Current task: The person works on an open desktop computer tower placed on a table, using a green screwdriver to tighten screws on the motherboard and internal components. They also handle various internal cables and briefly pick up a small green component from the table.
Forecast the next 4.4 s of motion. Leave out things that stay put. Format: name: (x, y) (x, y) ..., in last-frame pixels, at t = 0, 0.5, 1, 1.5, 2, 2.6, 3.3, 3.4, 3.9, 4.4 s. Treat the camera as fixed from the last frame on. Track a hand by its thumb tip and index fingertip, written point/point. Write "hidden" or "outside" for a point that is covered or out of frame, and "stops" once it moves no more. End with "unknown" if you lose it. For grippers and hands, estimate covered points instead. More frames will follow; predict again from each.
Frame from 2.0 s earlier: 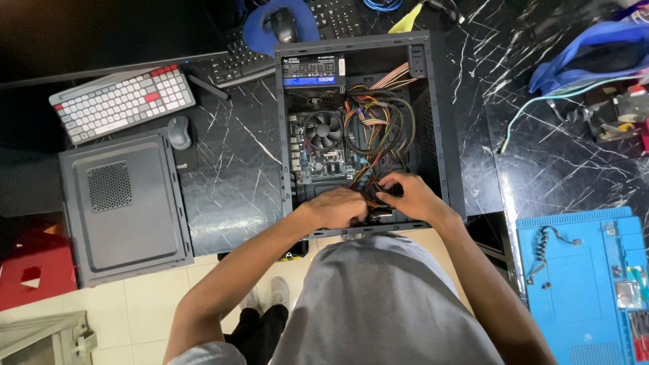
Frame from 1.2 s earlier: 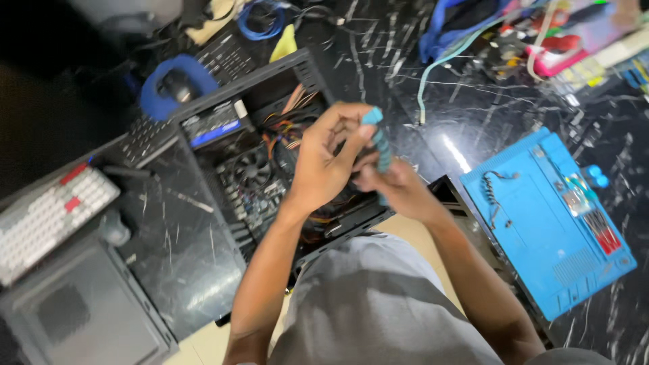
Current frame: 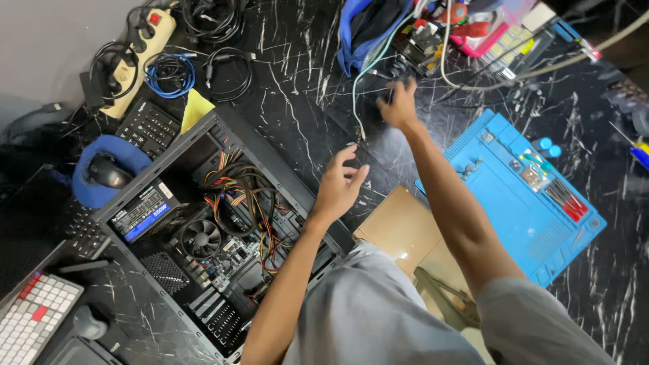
black coiled SATA cable: (389, 97) (379, 110) (500, 202) stops
bundle of multicolored power cables: (243, 201) (243, 201) (243, 201) (243, 201) (243, 201) (258, 196) (251, 202) (251, 203) (239, 216) (234, 216)
left hand: (367, 168)/(353, 146) (365, 170)/(359, 152) (445, 193)/(442, 177) (367, 171)/(367, 157) (194, 253)/(189, 247) (279, 264)/(266, 250) (261, 282)/(254, 267) (261, 281)/(253, 269) (270, 284)/(259, 269) (202, 277)/(183, 267)
right hand: (378, 101)/(388, 86) (375, 112)/(379, 98) (490, 198)/(495, 188) (379, 173)/(378, 161) (230, 254)/(225, 247) (269, 284)/(268, 271) (261, 291)/(255, 278) (259, 291)/(254, 278) (267, 270)/(256, 253) (272, 210)/(269, 183)

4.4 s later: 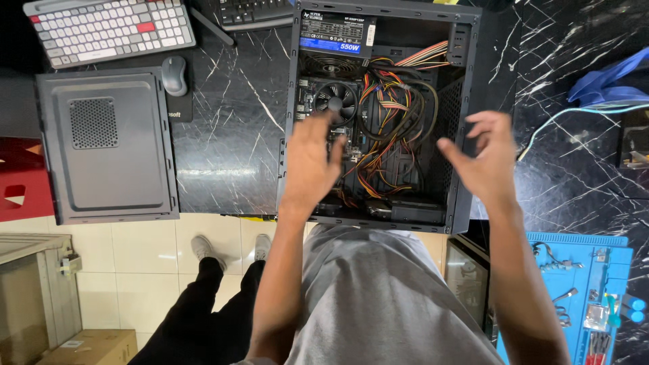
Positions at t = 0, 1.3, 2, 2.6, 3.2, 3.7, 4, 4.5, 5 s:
open black computer tower: (380, 120) (381, 116) (383, 117) (386, 119) (417, 73) (420, 103) (415, 118) (416, 115) (396, 133)
left hand: (342, 137)/(336, 113) (300, 101)/(284, 116) (303, 83)/(280, 90) (299, 79)/(290, 91) (300, 60)/(283, 44) (301, 112)/(280, 87) (299, 113)/(279, 92) (301, 102)/(282, 85) (309, 108)/(300, 111)
right hand: (444, 143)/(471, 120) (452, 103)/(488, 83) (445, 88)/(492, 65) (454, 96)/(482, 58) (525, 65)/outside (521, 112)/(628, 68) (521, 114)/(627, 72) (538, 100)/(629, 54) (478, 98)/(515, 52)

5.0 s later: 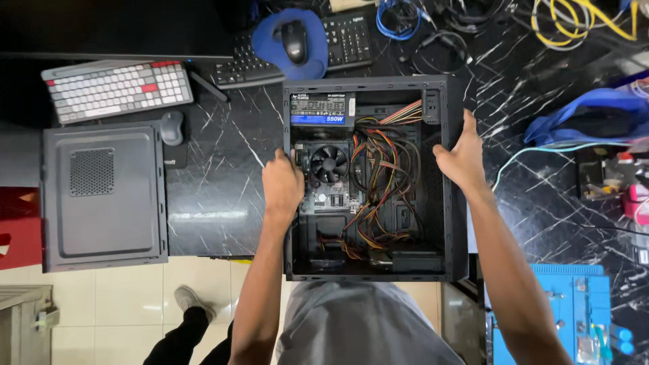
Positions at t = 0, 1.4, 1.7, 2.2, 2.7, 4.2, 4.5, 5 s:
bundle of multicolored power cables: (383, 172) (383, 172) (383, 172) (401, 162) (402, 161) (389, 164) stops
left hand: (294, 158)/(287, 160) (320, 167)/(283, 140) (379, 198)/(371, 176) (411, 166)/(410, 148) (417, 198)/(419, 177) (633, 281)/(624, 276) (633, 256)/(633, 253) (634, 242)/(636, 228)
right hand: (440, 147)/(466, 109) (419, 155)/(414, 132) (413, 155)/(419, 133) (413, 197)/(426, 169) (437, 203)/(433, 194) outside outside outside

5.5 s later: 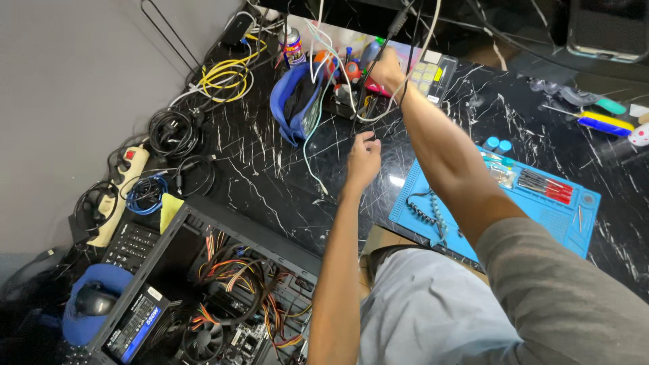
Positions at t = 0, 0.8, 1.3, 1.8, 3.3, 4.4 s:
green and black screwdriver: (373, 56) (435, 149) (301, 193) (194, 304) (228, 324) (187, 350)
left hand: (376, 141)/(372, 134) (410, 184)/(394, 160) (284, 211)/(288, 207) (200, 341)/(198, 334) (288, 331)/(278, 321) (282, 335)/(274, 332)
right hand: (369, 60)/(360, 61) (423, 150)/(424, 163) (304, 189)/(332, 151) (180, 318)/(182, 284) (235, 326)/(223, 315) (184, 364)/(169, 353)

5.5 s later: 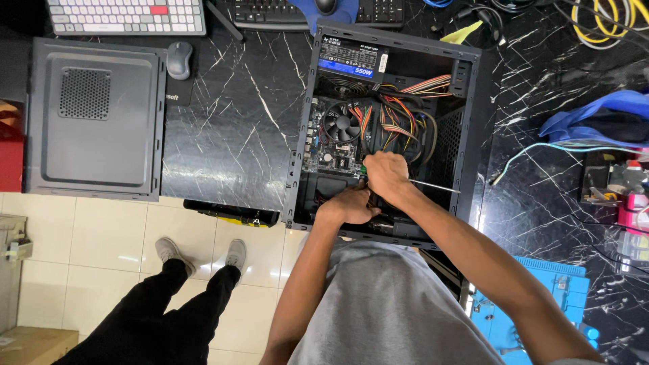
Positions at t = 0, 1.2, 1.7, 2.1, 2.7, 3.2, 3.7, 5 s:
green and black screwdriver: (390, 176) (400, 179) (417, 148) (398, 162) (395, 163) (381, 172) (371, 171) (382, 169)
left hand: (382, 209)/(369, 190) (382, 212)/(372, 188) (394, 212)/(374, 187) (389, 209)/(373, 193) (389, 211)/(373, 192) (388, 210)/(373, 192) (378, 202)/(365, 188) (359, 182)/(353, 173)
right hand: (373, 176)/(376, 171) (376, 184)/(383, 175) (405, 152)/(408, 132) (391, 163)/(400, 150) (387, 165)/(393, 154) (375, 174)/(377, 163) (368, 175)/(362, 155) (382, 179)/(378, 161)

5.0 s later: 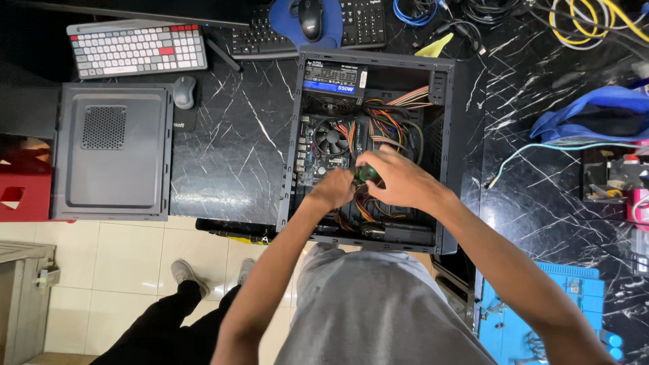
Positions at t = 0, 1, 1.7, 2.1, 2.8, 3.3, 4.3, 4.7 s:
right hand: (366, 184)/(361, 167) (366, 183)/(361, 170) (363, 182)/(354, 171) (369, 185)/(362, 160) (364, 183)/(360, 174) (365, 168)/(365, 169) stops

